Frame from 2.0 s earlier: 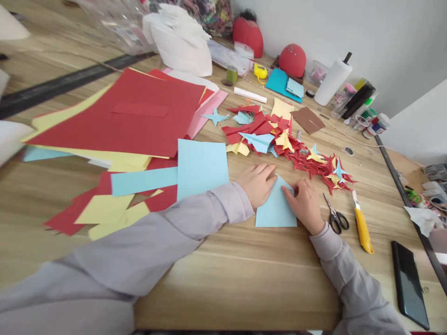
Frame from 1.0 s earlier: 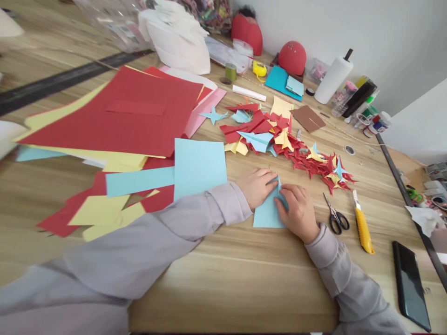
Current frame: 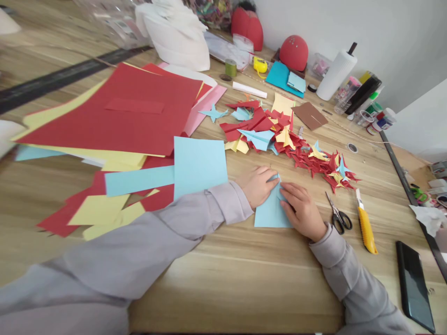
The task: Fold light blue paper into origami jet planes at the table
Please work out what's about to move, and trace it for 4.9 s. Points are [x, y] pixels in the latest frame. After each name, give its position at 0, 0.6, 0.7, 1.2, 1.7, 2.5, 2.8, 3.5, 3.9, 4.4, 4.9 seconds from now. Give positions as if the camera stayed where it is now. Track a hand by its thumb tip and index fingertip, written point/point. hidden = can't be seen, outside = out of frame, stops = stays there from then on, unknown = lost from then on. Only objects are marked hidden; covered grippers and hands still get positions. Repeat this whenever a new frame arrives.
left hand: [274, 187]/[280, 180] [273, 187]/[280, 178] [273, 187]/[281, 178] [272, 188]/[280, 178] [272, 188]/[281, 178] [271, 188]/[281, 178] [270, 187]/[280, 178] [272, 188]/[281, 179] [278, 194]/[281, 179] stops

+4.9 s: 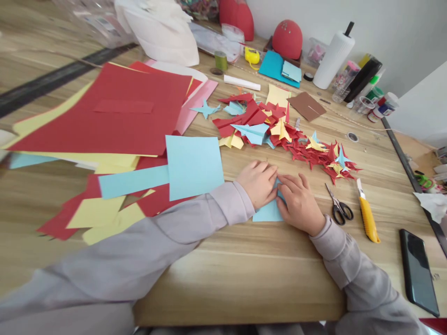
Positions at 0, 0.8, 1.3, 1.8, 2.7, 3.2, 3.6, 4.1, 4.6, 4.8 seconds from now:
left hand: [279, 189]/[278, 175] [278, 188]/[280, 173] [279, 189]/[279, 174] [280, 190]/[279, 174] [276, 186]/[271, 188] [277, 187]/[271, 187] [278, 191]/[274, 185] [274, 191]/[275, 183] [265, 175]/[266, 171] [266, 176]/[265, 172]
right hand: [278, 197]/[276, 194] [289, 229]/[286, 221] [279, 197]/[279, 182] [277, 189]/[276, 176] [276, 183]/[275, 171] [274, 179]/[273, 168] [277, 190]/[277, 184] [285, 179]/[286, 186] [280, 184]/[273, 177] [283, 181]/[278, 171]

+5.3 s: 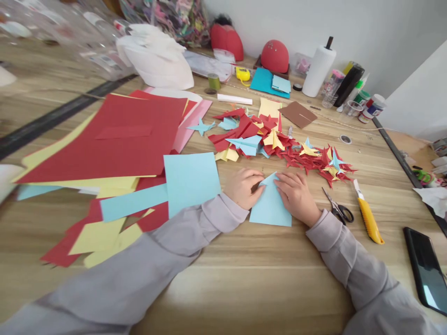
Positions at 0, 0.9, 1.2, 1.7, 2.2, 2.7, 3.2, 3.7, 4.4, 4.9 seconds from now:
partly folded light blue paper: [271, 203] [268, 209] [270, 219] [273, 220] [282, 221] [280, 224] [271, 209] [270, 199] [266, 197] [276, 207]
left hand: [264, 184]/[266, 180] [275, 195]/[273, 183] [277, 193]/[274, 183] [277, 186]/[274, 185] [274, 187]/[273, 190] [273, 193]/[272, 195] [267, 180]/[263, 179] [260, 170]/[257, 170] [256, 162]/[252, 163] [266, 174]/[262, 173]
right hand: [279, 188]/[272, 183] [275, 186]/[280, 196] [273, 191]/[280, 200] [274, 192]/[278, 195] [275, 194]/[278, 196] [275, 195]/[277, 199] [280, 194]/[283, 197] [287, 187]/[291, 192] [289, 193]/[294, 196] [288, 181]/[284, 190]

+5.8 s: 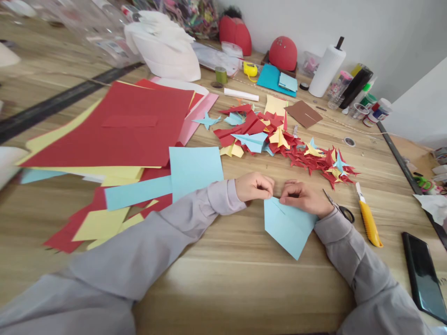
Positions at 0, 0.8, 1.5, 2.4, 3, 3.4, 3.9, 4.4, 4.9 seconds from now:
partly folded light blue paper: [288, 224] [289, 221] [281, 215] [269, 201] [270, 204] [272, 205] [275, 204] [272, 205] [271, 204]
left hand: [276, 199]/[267, 204] [275, 189]/[268, 194] [277, 177]/[272, 183] [268, 180]/[273, 175] [272, 178]/[274, 184] [272, 179]/[275, 180] [272, 177]/[276, 179] [275, 183]/[277, 188] [270, 176]/[275, 179]
right hand: [278, 201]/[285, 208] [282, 198]/[288, 204] [280, 190]/[282, 197] [282, 188]/[279, 183] [280, 190]/[274, 188] [280, 189]/[276, 188] [281, 190]/[274, 182] [280, 189]/[273, 184] [282, 190]/[270, 187]

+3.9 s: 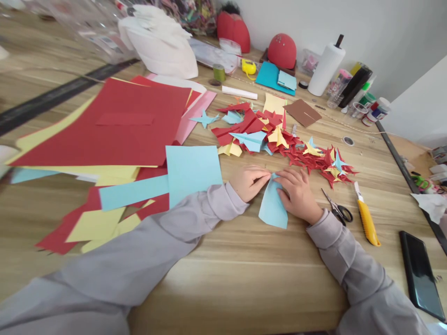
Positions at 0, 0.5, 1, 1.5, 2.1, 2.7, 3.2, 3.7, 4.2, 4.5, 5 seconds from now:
left hand: [270, 176]/[274, 179] [274, 183]/[276, 187] [268, 176]/[273, 178] [260, 173]/[263, 177] [267, 180]/[265, 185] [273, 184]/[275, 182] [273, 185]/[277, 183] [276, 189]/[277, 183] stops
right hand: [279, 190]/[272, 181] [279, 189]/[272, 184] [281, 189]/[268, 187] [282, 190]/[265, 186] [280, 190]/[266, 183] [278, 190]/[273, 178] [279, 189]/[275, 179] [281, 185]/[276, 174] stops

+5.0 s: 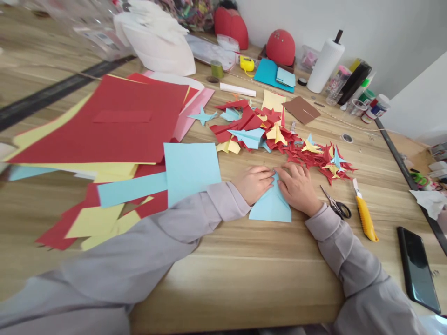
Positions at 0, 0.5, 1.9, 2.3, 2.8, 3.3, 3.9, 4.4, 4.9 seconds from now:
left hand: [274, 185]/[275, 181] [274, 186]/[275, 181] [275, 185]/[275, 178] [275, 185]/[275, 179] [275, 185]/[275, 178] [274, 184]/[272, 184] [266, 195]/[263, 197] [255, 211]/[255, 213] [268, 182]/[271, 182]

